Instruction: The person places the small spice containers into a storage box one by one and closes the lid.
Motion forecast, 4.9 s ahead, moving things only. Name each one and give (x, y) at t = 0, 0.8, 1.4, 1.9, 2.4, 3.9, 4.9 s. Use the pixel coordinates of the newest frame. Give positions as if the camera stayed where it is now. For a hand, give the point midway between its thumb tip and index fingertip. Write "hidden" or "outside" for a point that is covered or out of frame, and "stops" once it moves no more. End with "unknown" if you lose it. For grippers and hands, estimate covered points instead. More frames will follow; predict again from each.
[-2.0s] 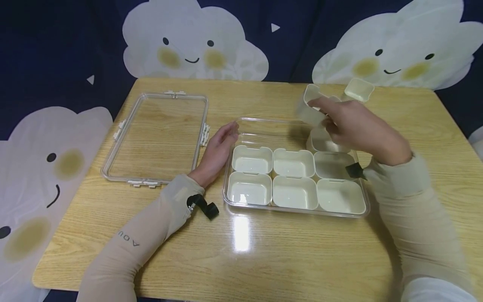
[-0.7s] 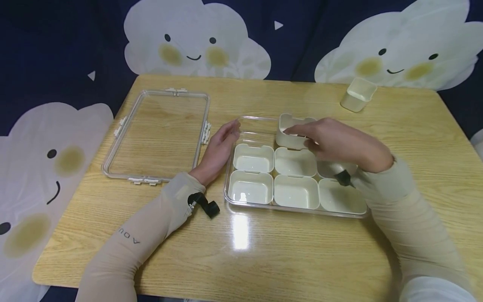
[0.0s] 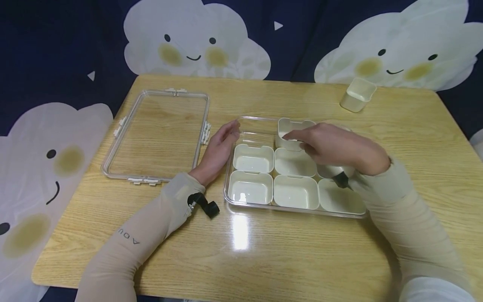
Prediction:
right hand: (296, 144) (294, 148) (294, 149) (296, 145) (305, 137) (344, 107) (368, 96)

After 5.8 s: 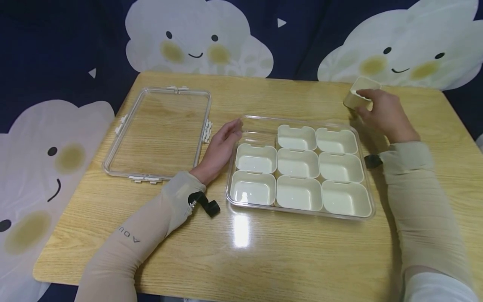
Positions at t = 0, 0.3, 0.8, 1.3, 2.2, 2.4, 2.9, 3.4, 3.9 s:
small cream spice container: (361, 94) (362, 94) (356, 101) (364, 107) (361, 109) (360, 109) (354, 105) (347, 98) (335, 85)
right hand: (360, 98) (362, 100) (359, 107) (371, 109) (363, 110) (363, 108) (359, 104) (353, 97) (342, 89)

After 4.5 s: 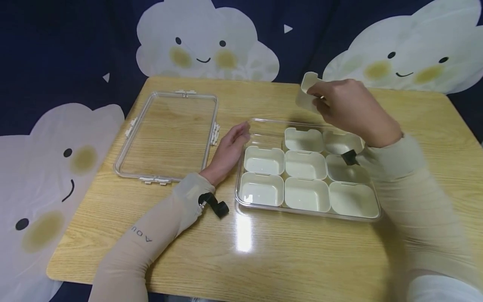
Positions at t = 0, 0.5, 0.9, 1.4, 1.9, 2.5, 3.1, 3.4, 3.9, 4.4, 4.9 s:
small cream spice container: hidden (287, 101) (277, 113) (271, 117) (265, 125) (265, 131) (263, 134) stops

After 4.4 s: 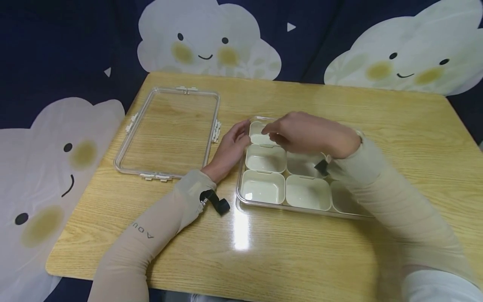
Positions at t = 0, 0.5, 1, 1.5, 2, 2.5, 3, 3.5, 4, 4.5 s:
left hand: (252, 129) (252, 129) (251, 129) (252, 129) (251, 129) (252, 130) (252, 129) (252, 129) (251, 128) (236, 116)
right hand: (272, 137) (300, 125) (333, 115) (345, 120) (349, 119) (346, 124) (346, 128) stops

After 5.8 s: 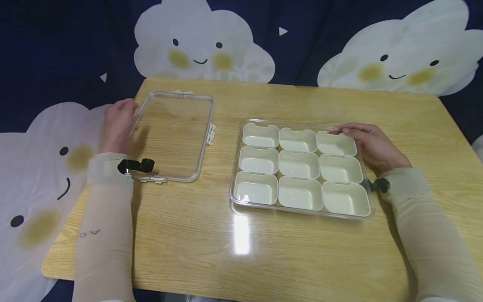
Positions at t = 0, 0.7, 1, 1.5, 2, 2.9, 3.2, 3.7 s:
clear box lid with white latches: (167, 135) (166, 135) (166, 134) (166, 135) (170, 130) (187, 112) (187, 113) (186, 107)
left hand: (137, 99) (130, 116) (130, 128) (126, 143) (130, 139) (149, 114) (151, 115) (149, 101)

